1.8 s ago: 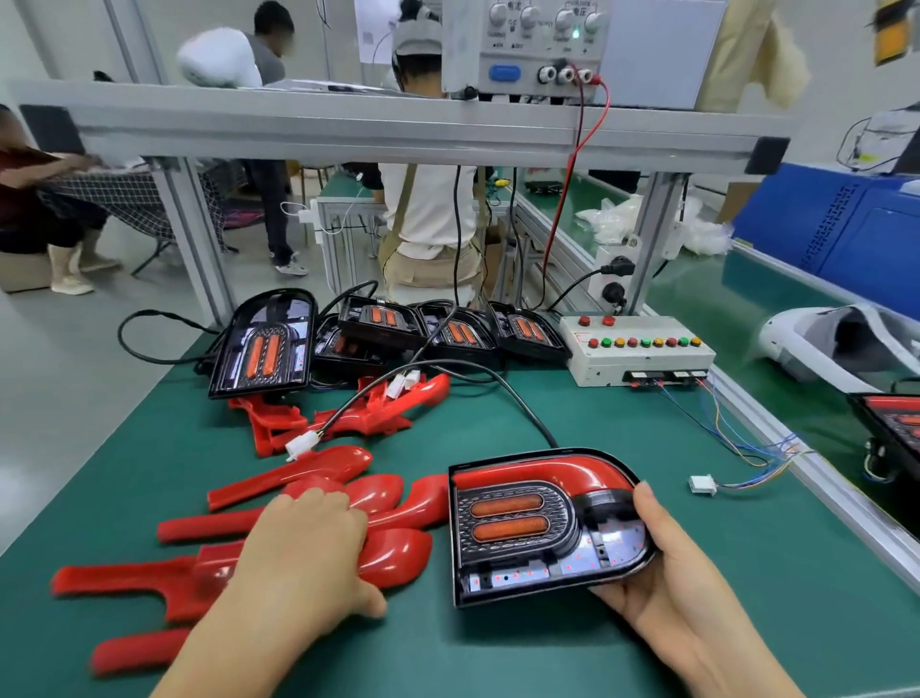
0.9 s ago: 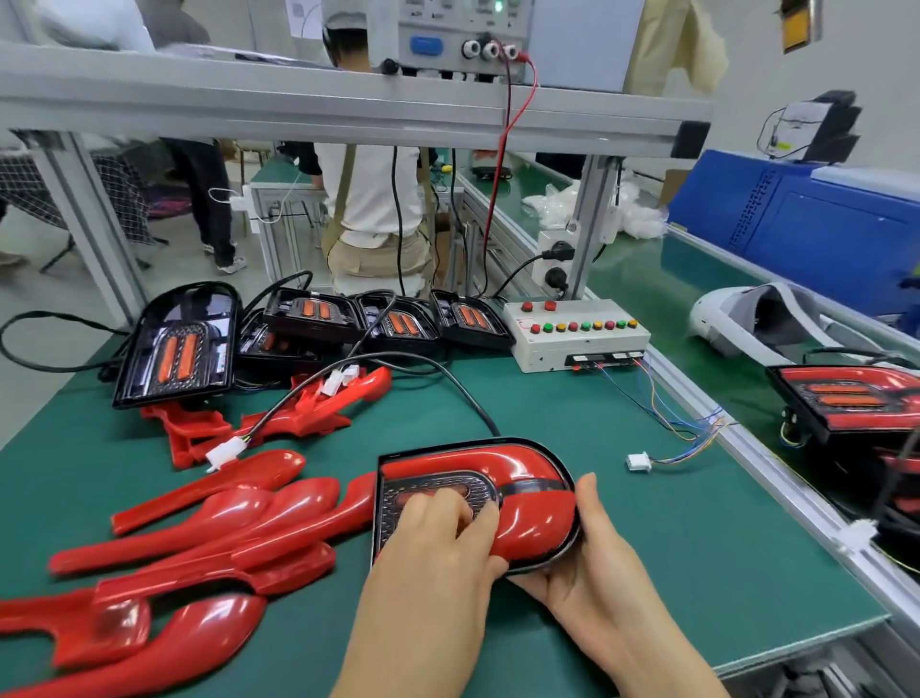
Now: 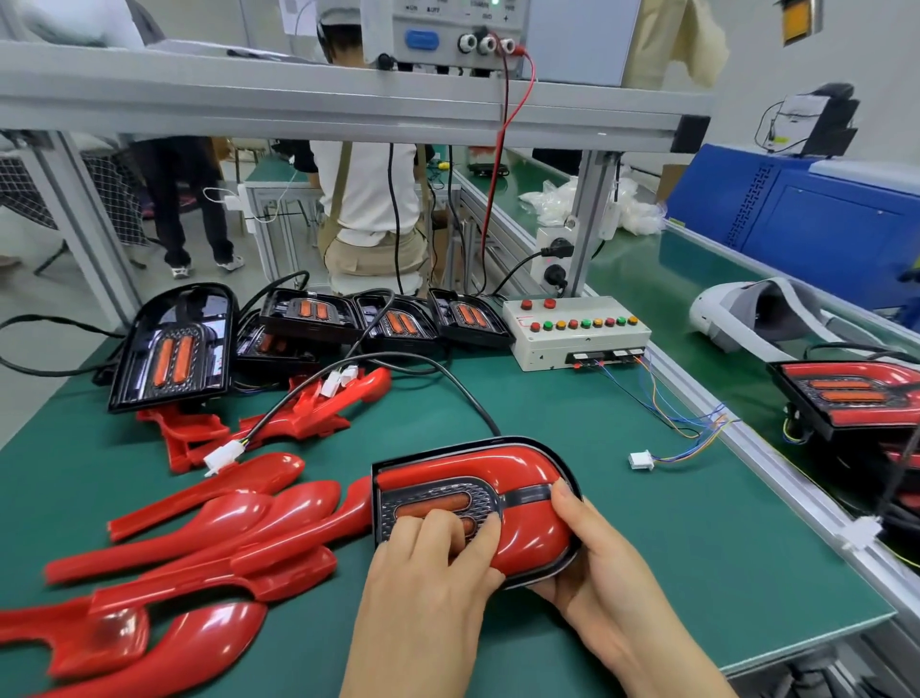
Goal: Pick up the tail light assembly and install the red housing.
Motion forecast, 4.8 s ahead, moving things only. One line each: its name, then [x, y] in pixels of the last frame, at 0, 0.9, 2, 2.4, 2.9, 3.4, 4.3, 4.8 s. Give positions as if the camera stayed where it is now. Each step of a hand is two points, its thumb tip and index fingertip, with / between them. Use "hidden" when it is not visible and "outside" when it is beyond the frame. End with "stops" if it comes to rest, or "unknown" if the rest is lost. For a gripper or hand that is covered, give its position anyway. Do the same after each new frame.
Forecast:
black tail light assembly with cable: [471, 507] [470, 509] [478, 493] [487, 495] [478, 463] [476, 463] [476, 463] [484, 469]
curved red housing piece: [523, 544] [516, 547] [510, 532] [525, 529] [520, 490] stops
left hand: [487, 611]/[488, 539] [496, 579]/[493, 537] [446, 538]/[443, 495] [485, 571]/[454, 495] [514, 542]/[479, 474] [515, 544]/[469, 475] [514, 549]/[467, 475] [518, 543]/[479, 488]
right hand: [545, 494]/[511, 482] [530, 505]/[506, 485] [555, 447]/[520, 457] [565, 425]/[527, 450] [494, 478]/[478, 467] [502, 474]/[481, 472] [498, 494]/[480, 470] [539, 470]/[497, 477]

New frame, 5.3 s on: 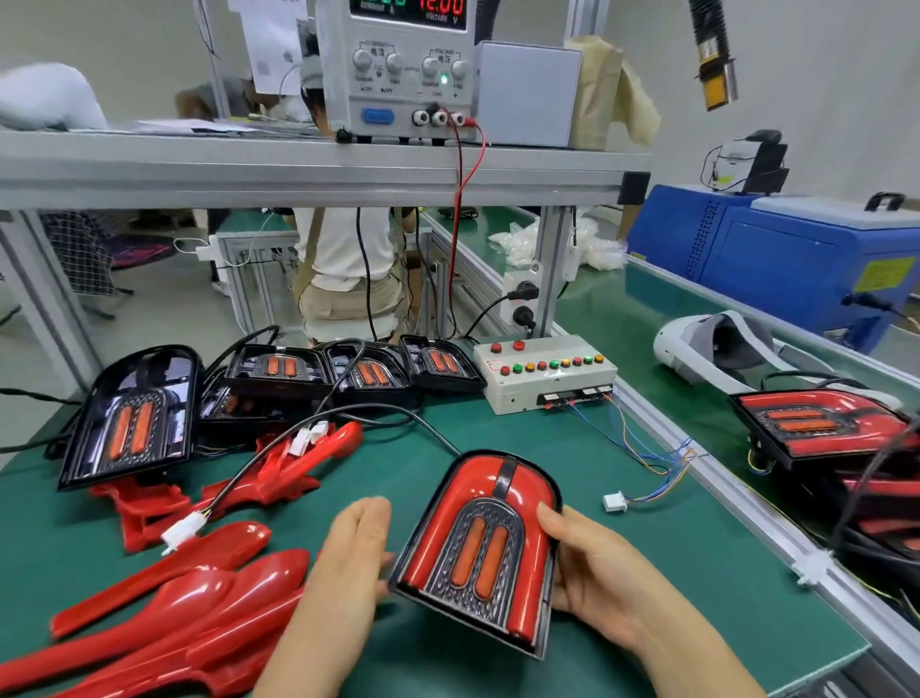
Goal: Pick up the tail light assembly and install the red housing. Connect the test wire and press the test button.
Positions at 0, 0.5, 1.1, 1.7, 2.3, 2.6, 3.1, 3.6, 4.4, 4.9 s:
black tail light assembly with cable: [483, 550] [501, 576] [516, 575] [516, 575] [516, 575] [516, 575] [516, 575] [516, 575] [516, 575] [532, 574]
curved red housing piece: [532, 568] [553, 580] [564, 575] [564, 575] [564, 575] [564, 575] [564, 575] [564, 575] [564, 575] [581, 578]
test wire with white connector: [615, 502] [615, 502] [615, 502] [618, 505] [595, 440] [575, 446] [571, 448] [568, 456] [585, 475] [574, 489]
left hand: [372, 514]/[390, 530] [474, 500]/[478, 539] [226, 482]/[211, 486] [281, 406]/[307, 412] [519, 410]/[523, 409] [535, 427]/[544, 419] [530, 439]/[535, 437] [553, 449]/[551, 445] [488, 422]/[476, 442] [484, 543]/[475, 587]
right hand: [526, 520]/[504, 515] [527, 532]/[508, 517] [632, 473]/[616, 454] [638, 509]/[642, 510] [605, 450]/[596, 447] [589, 456]/[586, 454] [589, 457]/[589, 459] [580, 475]/[582, 473] [598, 468]/[586, 467] [596, 477]/[583, 475]

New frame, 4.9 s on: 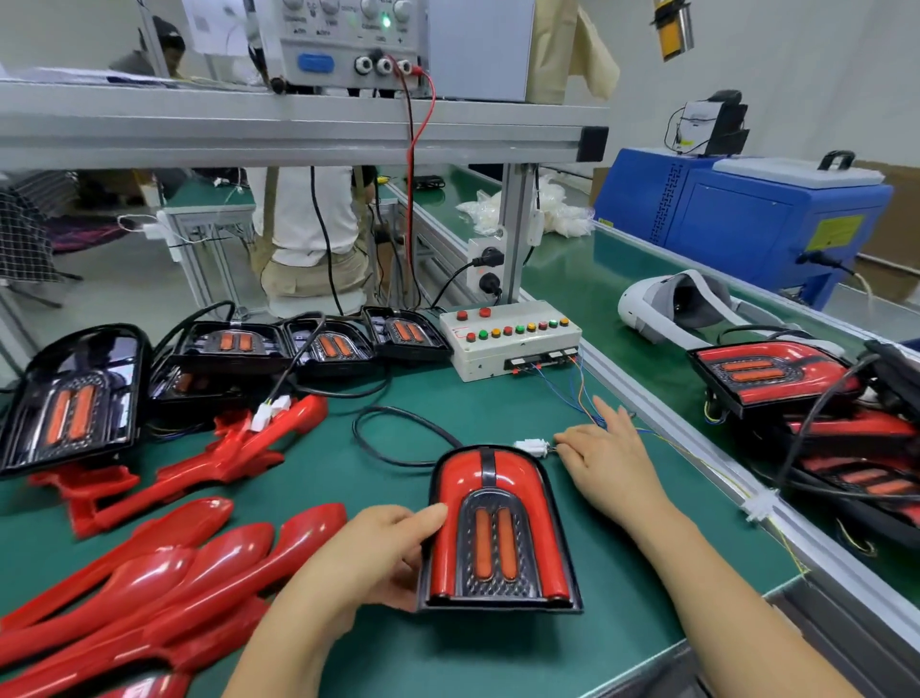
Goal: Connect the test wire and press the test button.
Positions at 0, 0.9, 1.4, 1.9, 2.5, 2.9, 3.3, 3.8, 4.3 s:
black tail light assembly with cable: [496, 530] [506, 515] stops
curved red housing piece: [543, 530] [548, 504] stops
left hand: [448, 504]/[443, 547] [458, 523]/[457, 536] [456, 523]/[458, 536] [457, 523]/[454, 536] [461, 527]/[455, 540] [459, 523]/[457, 535] stops
right hand: [561, 436]/[549, 435] [509, 351]/[477, 327] [505, 352]/[467, 327] [526, 347]/[499, 327] [519, 350]/[499, 324] [574, 349]/[565, 320] [571, 344]/[555, 316] [581, 349]/[560, 319] [573, 348]/[546, 316]

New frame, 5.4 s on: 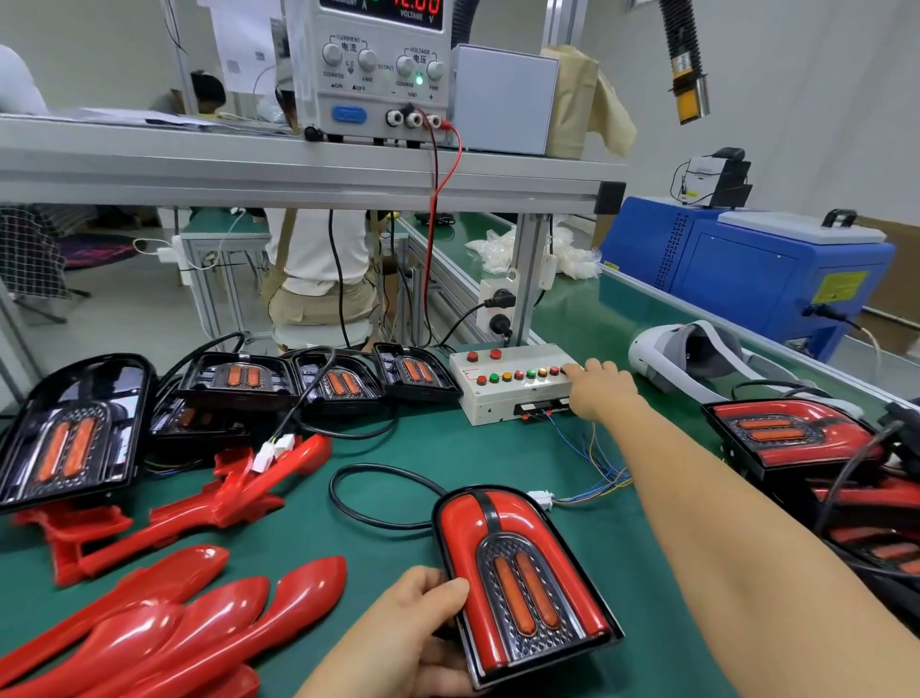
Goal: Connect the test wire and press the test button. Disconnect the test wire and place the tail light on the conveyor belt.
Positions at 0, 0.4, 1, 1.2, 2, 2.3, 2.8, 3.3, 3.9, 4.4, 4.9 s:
black tail light assembly with cable: [523, 581] [540, 526] [539, 525] [534, 529] [466, 579] [466, 579] [466, 579] [466, 579] [466, 579] [448, 587] [475, 584]
curved red housing piece: [569, 571] [581, 517] [580, 520] [575, 523] [496, 562] [496, 562] [496, 562] [496, 562] [496, 562] [495, 568] [519, 567]
test wire with white connector: [542, 499] hidden hidden hidden [529, 480] [528, 474] [529, 481] [553, 480] stops
left hand: [477, 591]/[473, 605] [500, 534]/[500, 546] [498, 533]/[502, 544] [481, 531]/[501, 545] [460, 447]/[450, 447] [521, 489]/[518, 461] [516, 480]/[510, 470] [508, 481]/[488, 487] [320, 470]/[341, 459] [325, 468]/[344, 450] [360, 423]/[361, 399]
right hand: [583, 391]/[571, 365] [582, 393]/[567, 365] [585, 392]/[570, 357] [559, 399]/[551, 407] [540, 478]/[538, 474] [538, 472]/[529, 467] [538, 474]/[531, 477] [568, 475]/[559, 479] [478, 476]/[494, 446] [456, 525]/[488, 516] [477, 527]/[493, 547]

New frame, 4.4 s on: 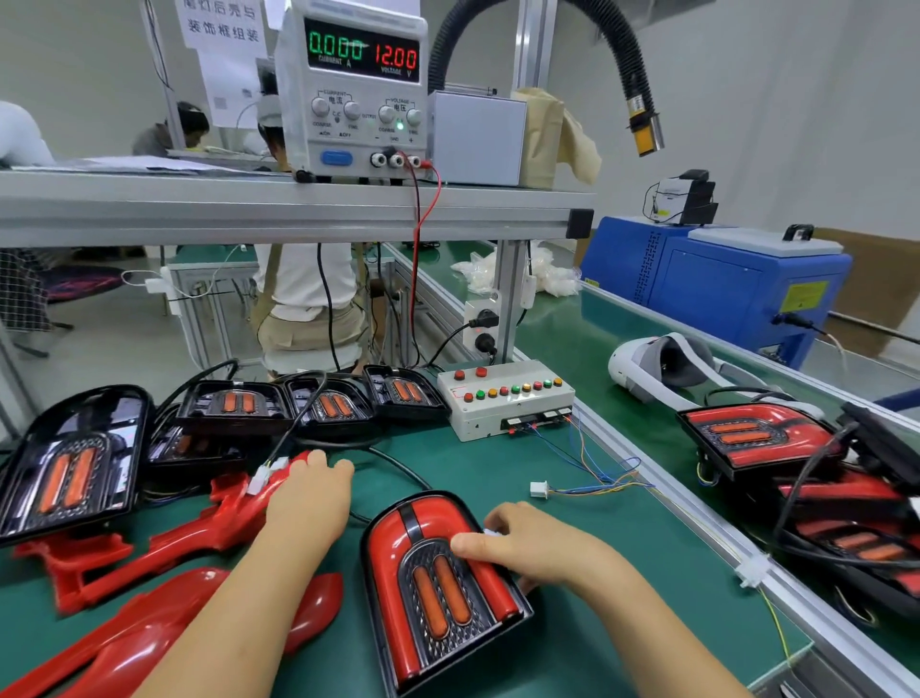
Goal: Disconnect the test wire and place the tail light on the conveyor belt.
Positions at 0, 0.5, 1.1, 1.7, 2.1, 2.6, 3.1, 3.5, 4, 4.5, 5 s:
black tail light assembly with cable: [440, 587] [464, 583] [492, 540] [501, 495] [590, 442] [879, 436] [904, 479] [919, 480] [918, 481] outside hidden
curved red housing piece: [486, 576] [509, 574] [522, 547] [528, 507] [619, 459] outside outside outside outside outside hidden
left hand: [320, 488]/[338, 470] [353, 443]/[353, 420] [429, 527]/[406, 522] [439, 501]/[418, 454] [532, 436]/[506, 381] [723, 490]/[692, 420] [722, 535]/[700, 480] [696, 534]/[681, 490] [666, 528]/[654, 492] [610, 514]/[608, 486] [351, 498]/[356, 484]
right hand: [447, 534]/[479, 527] [467, 536]/[483, 556] [501, 512]/[512, 542] [524, 473]/[504, 475] [590, 446]/[592, 438] outside/[902, 458] outside outside outside [765, 441]/[758, 416] [399, 454]/[402, 423]

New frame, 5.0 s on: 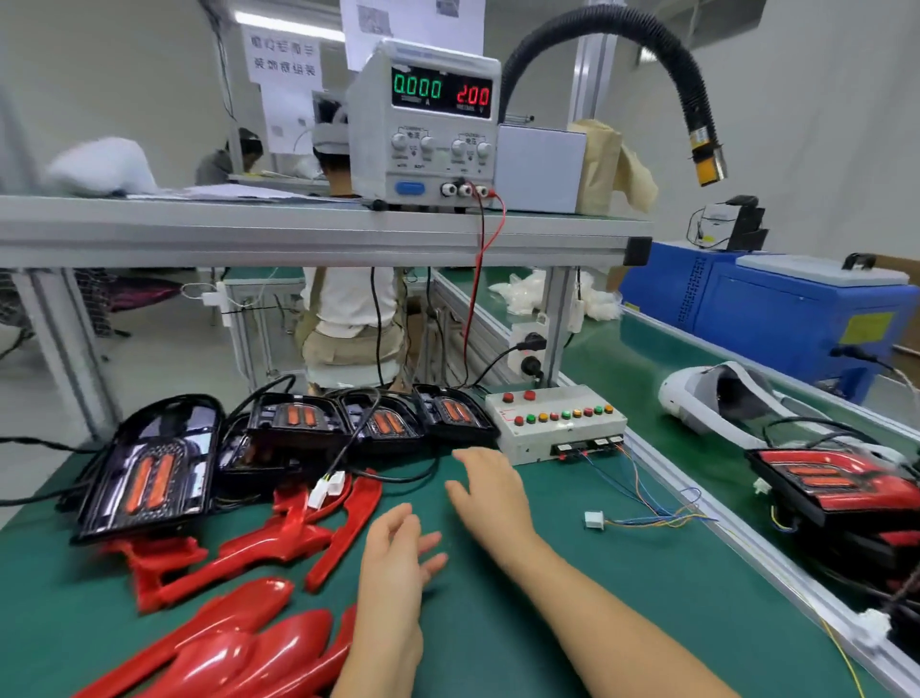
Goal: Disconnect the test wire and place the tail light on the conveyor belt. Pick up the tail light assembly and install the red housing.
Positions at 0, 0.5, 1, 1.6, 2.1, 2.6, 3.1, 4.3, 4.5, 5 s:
black tail light assembly with cable: [456, 413] [442, 412] [446, 422] [470, 510] [478, 550] [498, 558] [471, 565] [475, 551] [474, 552] [459, 561]
black tail light assembly with cable: [384, 423] [384, 423] [384, 423] [384, 423] [384, 423] [384, 423] [384, 423] [406, 449] [403, 455] [402, 458]
left hand: [409, 517]/[413, 504] [412, 526]/[426, 518] [426, 525]/[442, 518] [441, 480]/[460, 498] [444, 555]/[458, 540] [416, 476]/[416, 508] [433, 441]/[465, 480] [378, 486]/[407, 475] [373, 492]/[401, 484] [372, 491]/[395, 481]
right hand: [451, 475]/[453, 444] [462, 425]/[452, 416] [465, 449]/[469, 436] [498, 575]/[502, 551] [506, 481]/[512, 498] [500, 491]/[489, 506] [492, 439]/[465, 485] [466, 439]/[458, 437] [471, 426]/[460, 422] [518, 426]/[502, 423]

